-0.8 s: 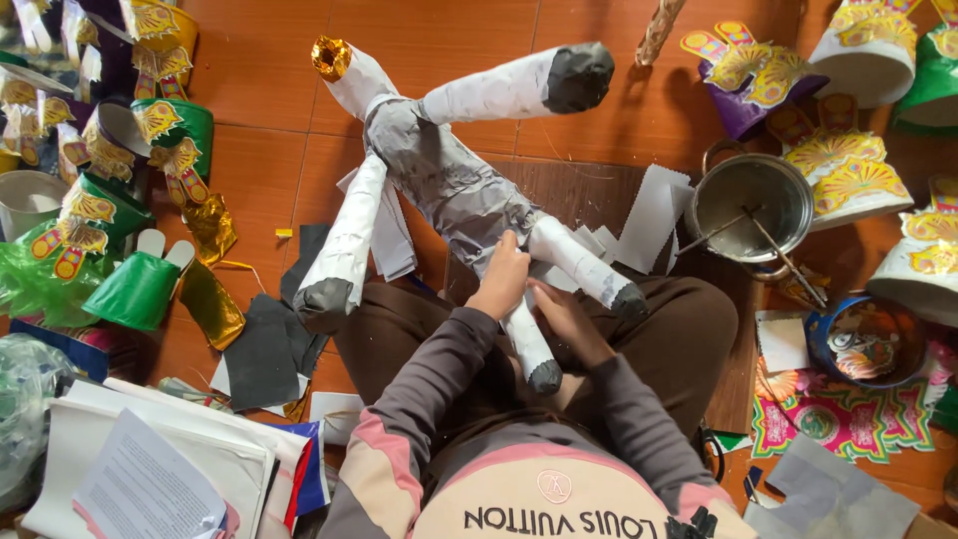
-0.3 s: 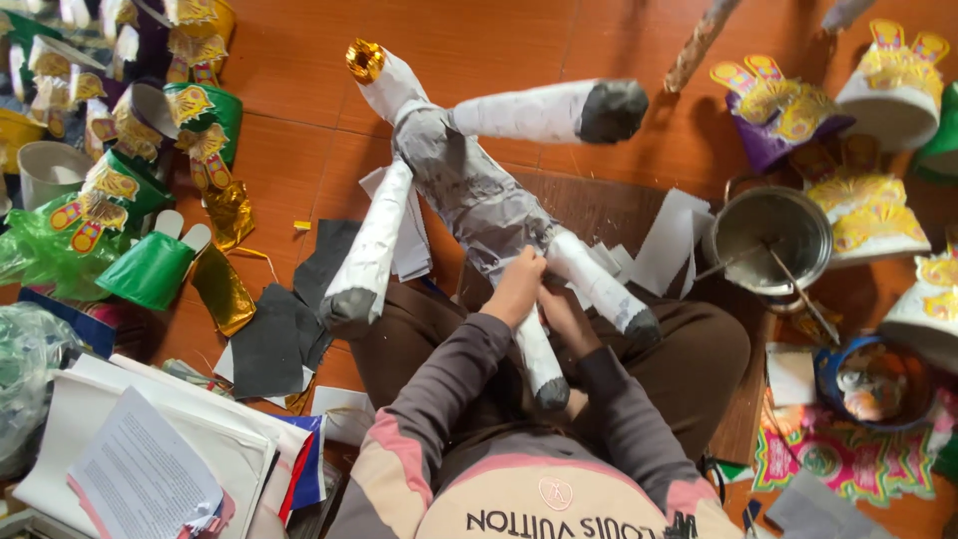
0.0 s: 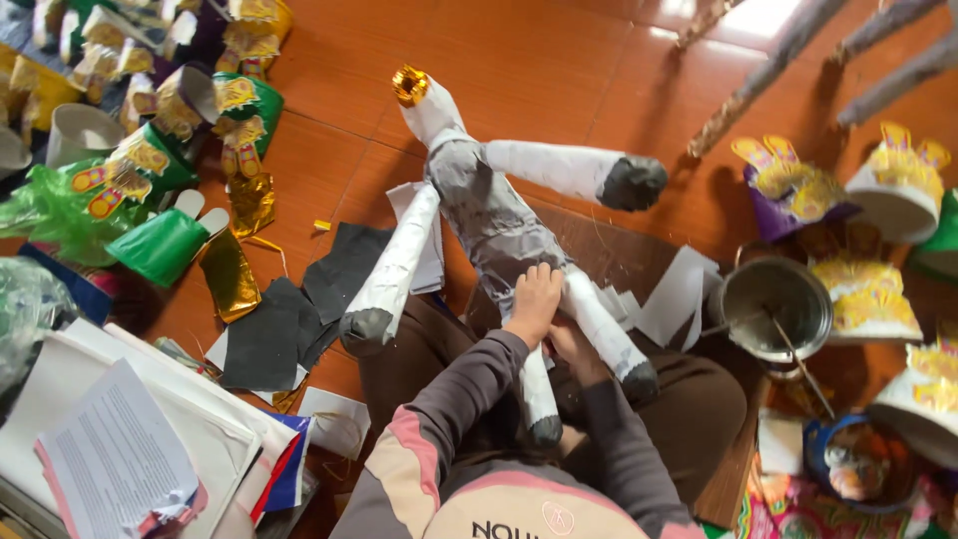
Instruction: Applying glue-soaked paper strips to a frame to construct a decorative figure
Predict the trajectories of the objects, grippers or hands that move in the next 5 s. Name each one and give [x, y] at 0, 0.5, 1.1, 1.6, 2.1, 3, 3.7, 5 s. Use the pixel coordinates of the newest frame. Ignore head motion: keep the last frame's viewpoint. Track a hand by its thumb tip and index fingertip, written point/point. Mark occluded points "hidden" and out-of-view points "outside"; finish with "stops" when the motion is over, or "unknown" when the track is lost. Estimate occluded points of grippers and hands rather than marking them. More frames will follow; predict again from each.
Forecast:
white paper horse figure: [494, 225] [498, 220] [521, 261] [532, 288] [534, 290] [536, 290] [536, 286] [494, 112]
left hand: [555, 280]/[553, 285] [466, 258]/[460, 246] [455, 311]/[470, 272] [344, 194]/[333, 179] [354, 191]/[348, 178] [364, 192]/[378, 169] [352, 195]/[348, 185] [430, 288]/[426, 275]
right hand: [542, 315]/[541, 329] [595, 336]/[646, 307] [682, 320]/[710, 296] [713, 347]/[714, 309] [713, 343]/[714, 311] [714, 350]/[715, 316] [716, 348]/[715, 311] [493, 223]/[491, 209]

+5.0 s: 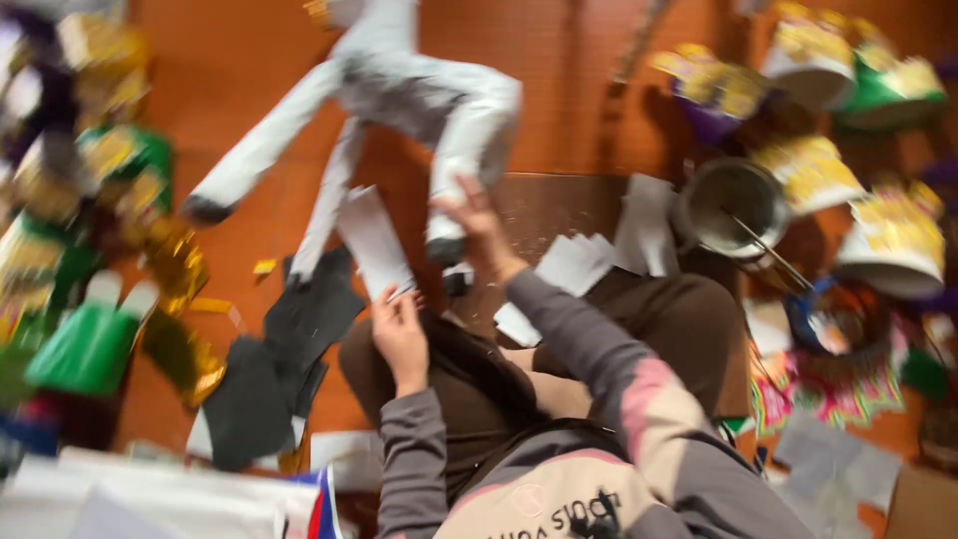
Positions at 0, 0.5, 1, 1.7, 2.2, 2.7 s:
white paper strip: hidden hidden hidden [554, 280] [520, 274] [515, 267]
thin glue brush: hidden [690, 240] [690, 240] [690, 240] [716, 236] [709, 258]
left hand: [409, 298]/[400, 286] [446, 292]/[451, 287] [507, 302]/[513, 298] [536, 281]/[530, 275] [522, 286]/[513, 282] [519, 281]/[506, 283]
right hand: [452, 211]/[445, 197] [620, 260]/[620, 264] [634, 247]/[633, 253] [562, 298]/[564, 305] [706, 245]/[704, 249] [711, 283]/[711, 258]

